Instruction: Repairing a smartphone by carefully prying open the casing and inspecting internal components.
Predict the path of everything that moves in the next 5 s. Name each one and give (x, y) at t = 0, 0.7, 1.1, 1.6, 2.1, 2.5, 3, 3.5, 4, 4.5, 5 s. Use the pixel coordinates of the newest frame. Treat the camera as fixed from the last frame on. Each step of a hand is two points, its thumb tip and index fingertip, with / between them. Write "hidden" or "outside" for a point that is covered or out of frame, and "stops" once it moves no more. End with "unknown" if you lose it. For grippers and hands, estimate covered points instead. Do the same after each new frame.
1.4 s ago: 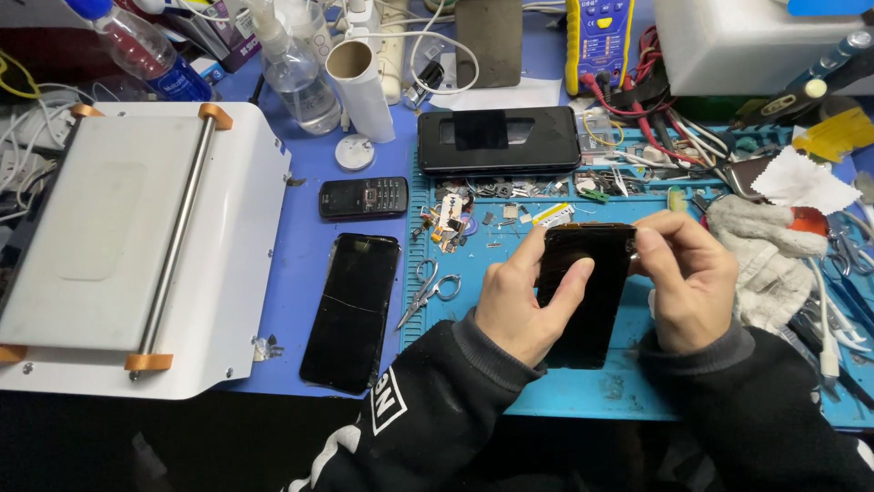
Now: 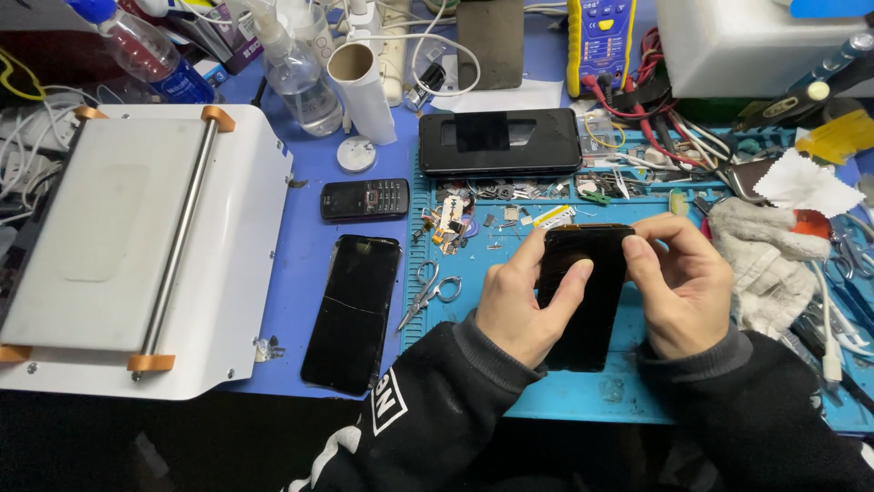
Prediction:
left hand: (589, 270)/(573, 236) (587, 268)/(571, 235) (586, 267)/(572, 231) (589, 268)/(573, 234) (587, 270)/(572, 236) (588, 272)/(575, 238) (585, 270)/(571, 235) (587, 271)/(571, 241) (585, 270)/(573, 234) (578, 264)/(579, 233) (649, 247)/(620, 216)
right hand: (630, 245)/(632, 238) (628, 252)/(632, 238) (628, 240)/(630, 237) (629, 240)/(632, 242) (633, 240)/(633, 243) (640, 249)/(636, 241) (628, 255)/(635, 242) (625, 255)/(633, 244) (629, 246)/(629, 244) (627, 252)/(632, 248) (623, 262)/(630, 246)

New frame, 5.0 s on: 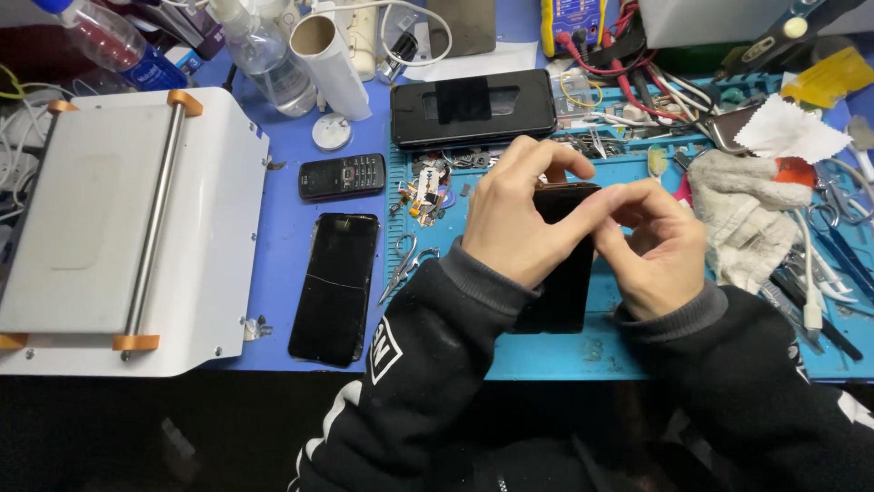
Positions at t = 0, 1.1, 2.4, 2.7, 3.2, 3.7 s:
left hand: (611, 196)/(583, 167) (591, 195)/(574, 186) (594, 195)/(581, 185) (601, 197)/(587, 181) (579, 192)/(579, 184) (595, 194)/(579, 183)

